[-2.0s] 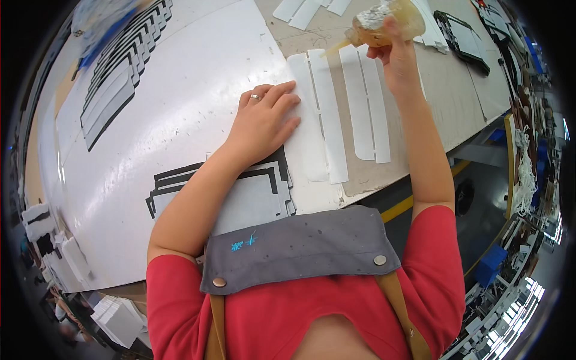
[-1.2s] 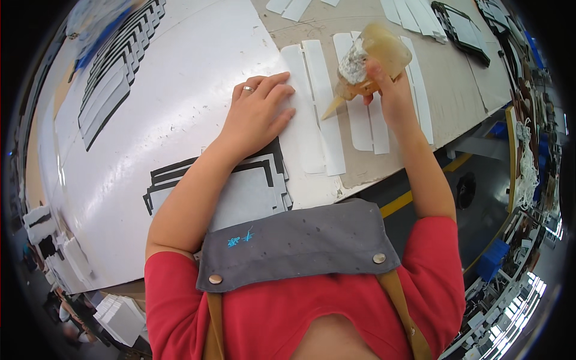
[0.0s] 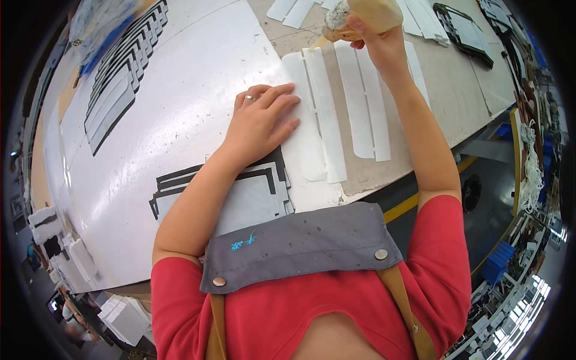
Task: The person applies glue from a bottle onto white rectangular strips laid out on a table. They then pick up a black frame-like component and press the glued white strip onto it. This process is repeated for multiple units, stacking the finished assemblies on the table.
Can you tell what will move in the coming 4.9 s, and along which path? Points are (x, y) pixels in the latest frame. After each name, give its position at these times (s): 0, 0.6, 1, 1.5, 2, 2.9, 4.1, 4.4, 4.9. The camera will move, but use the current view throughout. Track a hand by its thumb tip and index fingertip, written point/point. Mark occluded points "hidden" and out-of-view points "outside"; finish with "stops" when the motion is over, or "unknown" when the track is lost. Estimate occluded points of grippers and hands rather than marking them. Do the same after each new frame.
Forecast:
glue squeeze bottle: (364, 16) (385, 41) (395, 96) (430, 44) (402, 16) (420, 108) (426, 103) (428, 159) (438, 47)
left hand: (292, 122)/(294, 102) (289, 120)/(294, 101) (288, 118)/(293, 99) (297, 107)/(294, 96) (340, 135)/(344, 121) (339, 130)/(341, 119) stops
right hand: (351, 20)/(354, 12) (380, 38)/(379, 34) (392, 99)/(387, 87) (439, 47)/(420, 38) (402, 13)/(397, 12) (429, 107)/(417, 96) (423, 116)/(422, 93) (404, 183)/(431, 128) (429, 51)/(429, 43)

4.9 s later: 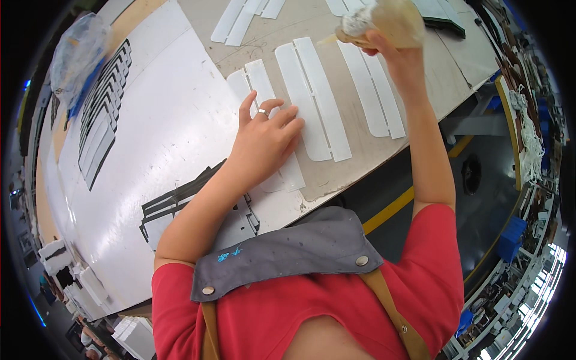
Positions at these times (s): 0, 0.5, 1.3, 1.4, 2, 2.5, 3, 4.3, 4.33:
glue squeeze bottle: (382, 24) (359, 6) (394, 81) (396, 94) (407, 16) (402, 16) (425, 65) (418, 36) (419, 41)
left hand: (292, 134)/(297, 126) (294, 135)/(300, 127) (289, 133)/(297, 123) (289, 131)/(296, 123) (340, 120)/(338, 110) (348, 122)/(351, 107) (348, 117)/(354, 103) stops
right hand: (370, 31)/(372, 22) (348, 10)/(352, 6) (392, 84)/(389, 73) (394, 99)/(390, 82) (405, 14)/(400, 10) (399, 13)/(396, 11) (426, 64)/(421, 59) (415, 35)/(414, 29) (417, 40)/(416, 34)

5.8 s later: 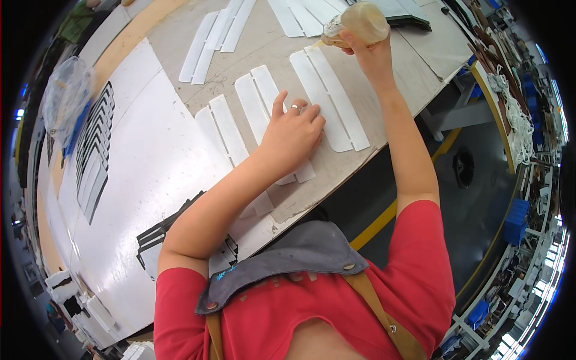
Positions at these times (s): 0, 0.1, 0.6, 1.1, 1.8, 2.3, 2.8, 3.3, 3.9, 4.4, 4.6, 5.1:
glue squeeze bottle: (356, 27) (354, 26) (377, 37) (406, 86) (399, 103) (374, 104) stops
white slotted strip: (229, 153) (229, 153) (229, 153) (229, 153) (229, 153) (236, 148) (171, 172) (181, 249) (187, 250) stops
left hand: (314, 134)/(314, 124) (313, 134)/(314, 124) (313, 133)/(314, 123) (312, 128)/(312, 117) (248, 172)/(240, 159) (235, 204)/(236, 200) (131, 230)/(127, 213) (156, 275)/(151, 274) (163, 275)/(156, 260) stops
right hand: (344, 31)/(356, 21) (343, 29)/(356, 20) (370, 38)/(376, 32) (406, 86)/(405, 78) (399, 93)/(410, 72) (360, 92)/(368, 71) (225, 148)/(233, 122) (229, 246)/(218, 217) (232, 247)/(219, 235) (236, 246)/(223, 233) (236, 246)/(222, 233) (229, 248)/(213, 230)

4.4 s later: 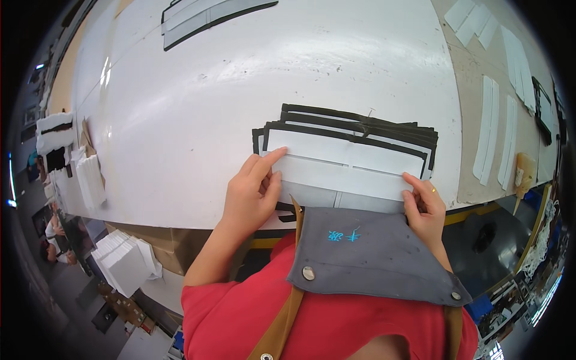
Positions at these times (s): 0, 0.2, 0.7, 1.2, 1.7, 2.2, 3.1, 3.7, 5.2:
white slotted strip: (350, 166) (350, 166) (349, 165) (355, 166) (354, 164) (350, 165) (250, 61) (205, 6) (207, 8)
black-edged grey panel: (340, 191) (340, 191) (340, 191) (340, 191) (340, 191) (340, 191) (250, 83) (205, 20) (207, 19)
left hand: (275, 177)/(285, 151) (275, 176)/(285, 150) (269, 174)/(278, 150) (319, 175)/(333, 162) (326, 179)/(342, 169) (317, 179)/(332, 161) (179, 78)/(168, 64) (160, 33)/(148, 28) (278, 10)/outside
right hand: (404, 195)/(404, 176) (404, 195)/(405, 175) (401, 194)/(405, 168) (394, 159)/(399, 151) (367, 152)/(371, 148) (371, 150)/(373, 146) (344, 50)/(341, 33) outside (473, 97)/(477, 99)

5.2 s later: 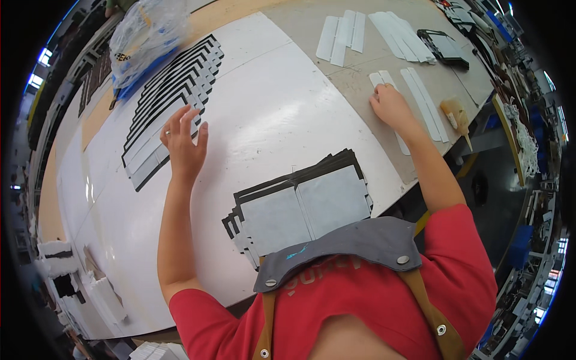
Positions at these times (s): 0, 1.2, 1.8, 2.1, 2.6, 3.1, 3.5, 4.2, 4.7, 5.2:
white slotted strip: (392, 110) (305, 130) (307, 207) (306, 204) (309, 204) (303, 205) (302, 205) (302, 204) (307, 205) (306, 207)
left hand: (203, 127)/(196, 113) (266, 167)/(267, 165) (263, 245)/(255, 237) (261, 241)/(254, 223) (263, 240)/(257, 222) (259, 237)/(254, 216) (255, 238)/(252, 219) (298, 225)/(299, 217) (297, 223)/(302, 220) (297, 227)/(301, 214)
right hand: (373, 98)/(378, 96) (364, 108)/(358, 104) (365, 193)/(366, 171) (362, 194)/(354, 181) (363, 194)/(353, 184) (362, 196)/(351, 184) (361, 194)/(350, 183) (312, 187)/(310, 179) (311, 187)/(312, 184) (332, 213)/(313, 197)

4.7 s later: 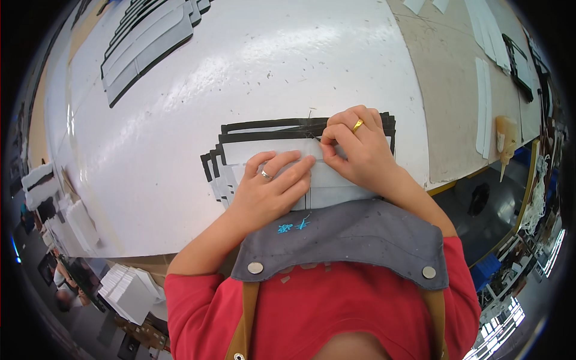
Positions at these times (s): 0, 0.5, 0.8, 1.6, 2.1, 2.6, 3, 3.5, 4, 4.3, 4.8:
white slotted strip: (314, 161) (313, 161) (311, 157) (148, 66) (140, 52) (142, 50) (136, 53) (135, 54) (140, 51) (140, 52) (143, 47)
black-edged grey panel: (311, 183) (311, 183) (309, 181) (154, 83) (144, 66) (147, 62) (143, 65) (142, 64) (148, 63) (146, 62) (148, 57)
left hand: (295, 178)/(303, 177) (293, 183)/(303, 170) (200, 154)/(192, 127) (106, 101)/(96, 94) (110, 88)/(95, 88) (129, 68)/(122, 62) (149, 62)/(144, 55) (146, 62)/(142, 53) (146, 61)/(143, 52) (146, 62)/(143, 53) (144, 63)/(138, 53)
right hand: (327, 141)/(331, 140) (341, 180)/(325, 155) (373, 149)/(369, 125) (213, 25)/(214, 11) (188, 6)/outside (190, 7)/outside (157, 16)/(160, 13) (157, 15)/(160, 11) (147, 32)/(151, 30) (147, 32)/(147, 29) outside

